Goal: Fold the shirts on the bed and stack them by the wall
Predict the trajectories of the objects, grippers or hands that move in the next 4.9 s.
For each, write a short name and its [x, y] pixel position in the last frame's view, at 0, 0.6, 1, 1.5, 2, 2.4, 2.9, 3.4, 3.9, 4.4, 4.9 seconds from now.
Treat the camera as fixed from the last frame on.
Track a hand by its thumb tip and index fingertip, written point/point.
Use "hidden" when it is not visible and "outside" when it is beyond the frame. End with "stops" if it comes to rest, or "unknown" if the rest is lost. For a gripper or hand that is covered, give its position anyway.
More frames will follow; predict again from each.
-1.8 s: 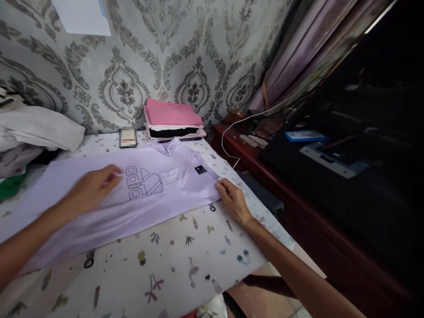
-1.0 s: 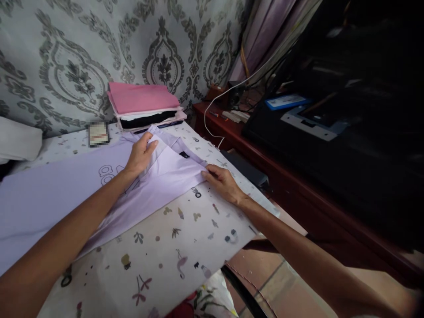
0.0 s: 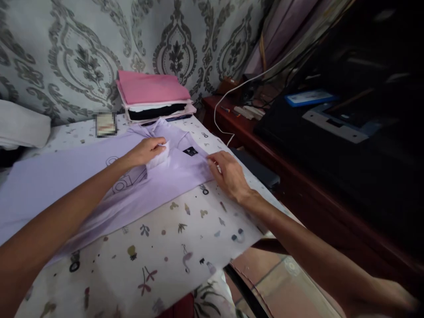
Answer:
lavender Adidas t-shirt: [116, 184] [119, 181] [112, 180] [115, 179] [114, 179] [112, 186] [113, 183] [109, 185] [102, 185] [105, 181] [101, 181]
left hand: [164, 149]/[162, 152] [161, 147]/[160, 150] [158, 149]/[159, 151] [171, 147]/[173, 148] [168, 142]/[167, 142] [157, 154]/[152, 154] [108, 192]/[107, 196] outside outside outside outside
right hand: [210, 162]/[204, 163] [215, 168]/[216, 174] [217, 174]/[209, 166] [213, 166]/[214, 171] [213, 165]/[209, 161] [159, 164]/[157, 159] [157, 169]/[153, 157] [147, 170]/[145, 173] [126, 182]/[122, 181] [101, 204]/[95, 201] [81, 211]/[71, 211]

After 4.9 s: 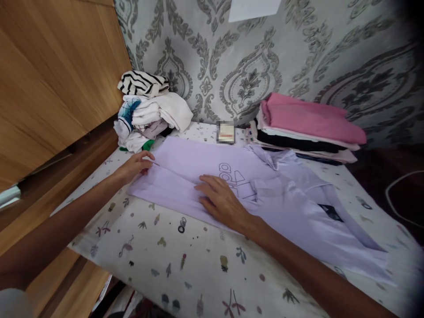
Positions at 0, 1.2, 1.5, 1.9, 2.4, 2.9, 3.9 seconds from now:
left hand: [155, 165]/[153, 160] [157, 170]/[154, 167] [156, 168]/[152, 166] [144, 187]/[145, 178] [153, 179]/[153, 167] [162, 186]/[163, 167] [188, 154]/[186, 147]
right hand: [202, 196]/[194, 190] [184, 205]/[177, 205] [170, 196]/[165, 192] [154, 193]/[150, 182] [163, 195]/[156, 190] [234, 223]/[227, 197] [316, 186]/[307, 167]

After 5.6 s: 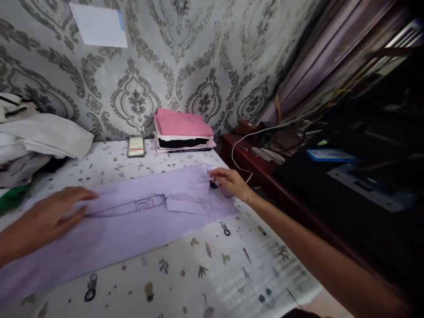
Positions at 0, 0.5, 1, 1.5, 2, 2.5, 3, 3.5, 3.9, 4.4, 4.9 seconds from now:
right hand: [214, 181]/[206, 178] [202, 168]/[204, 168] [202, 162]/[201, 162] [201, 164]/[199, 157] [208, 164]/[203, 158] [202, 173]/[203, 173] [207, 173]/[205, 175] [206, 165]/[203, 162] [187, 179]/[187, 170] [154, 214]/[144, 198] [113, 208]/[102, 208]

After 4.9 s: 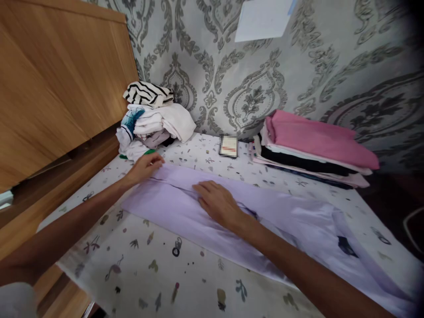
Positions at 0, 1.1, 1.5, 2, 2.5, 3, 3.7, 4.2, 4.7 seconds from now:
left hand: [163, 163]/[163, 165] [165, 176]/[168, 175] [150, 166]/[157, 163] [171, 175]/[177, 167] [157, 174]/[161, 173] [151, 172]/[151, 174] [170, 176]/[171, 164] [172, 176]/[172, 163] [167, 187]/[169, 182]
right hand: [202, 196]/[193, 190] [172, 179]/[167, 177] [170, 179]/[164, 178] [188, 184]/[178, 182] [221, 192]/[214, 186] [217, 192]/[211, 184] [220, 189]/[216, 174] [311, 196]/[306, 185] [396, 284]/[380, 273]

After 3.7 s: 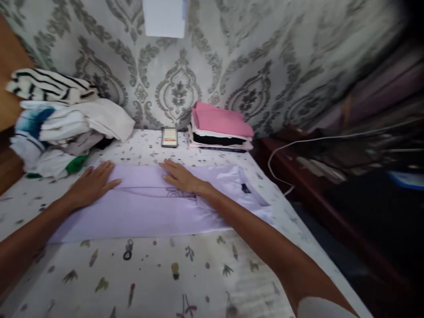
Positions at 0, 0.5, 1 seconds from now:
left hand: [114, 180]/[114, 167] [115, 179]/[114, 165] [110, 193]/[114, 187]
right hand: [164, 177]/[160, 165] [227, 163]/[224, 156] [264, 200]/[260, 197]

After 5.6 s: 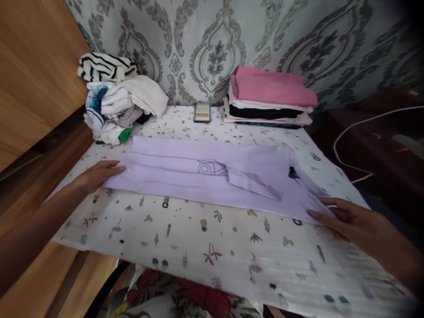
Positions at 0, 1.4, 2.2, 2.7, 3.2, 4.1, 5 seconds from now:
lavender Adidas t-shirt: [205, 171] [192, 170] [198, 171] [200, 169] [205, 172] stops
left hand: [131, 175]/[129, 172] [123, 170]/[132, 167] [129, 173]/[132, 163] [138, 185]/[139, 164] unknown
right hand: [306, 208]/[313, 203] [177, 179]/[184, 183] [195, 187]/[191, 177] [198, 187]/[191, 175] [224, 212]/[212, 205] [288, 173]/[277, 170] [290, 169]/[296, 177]

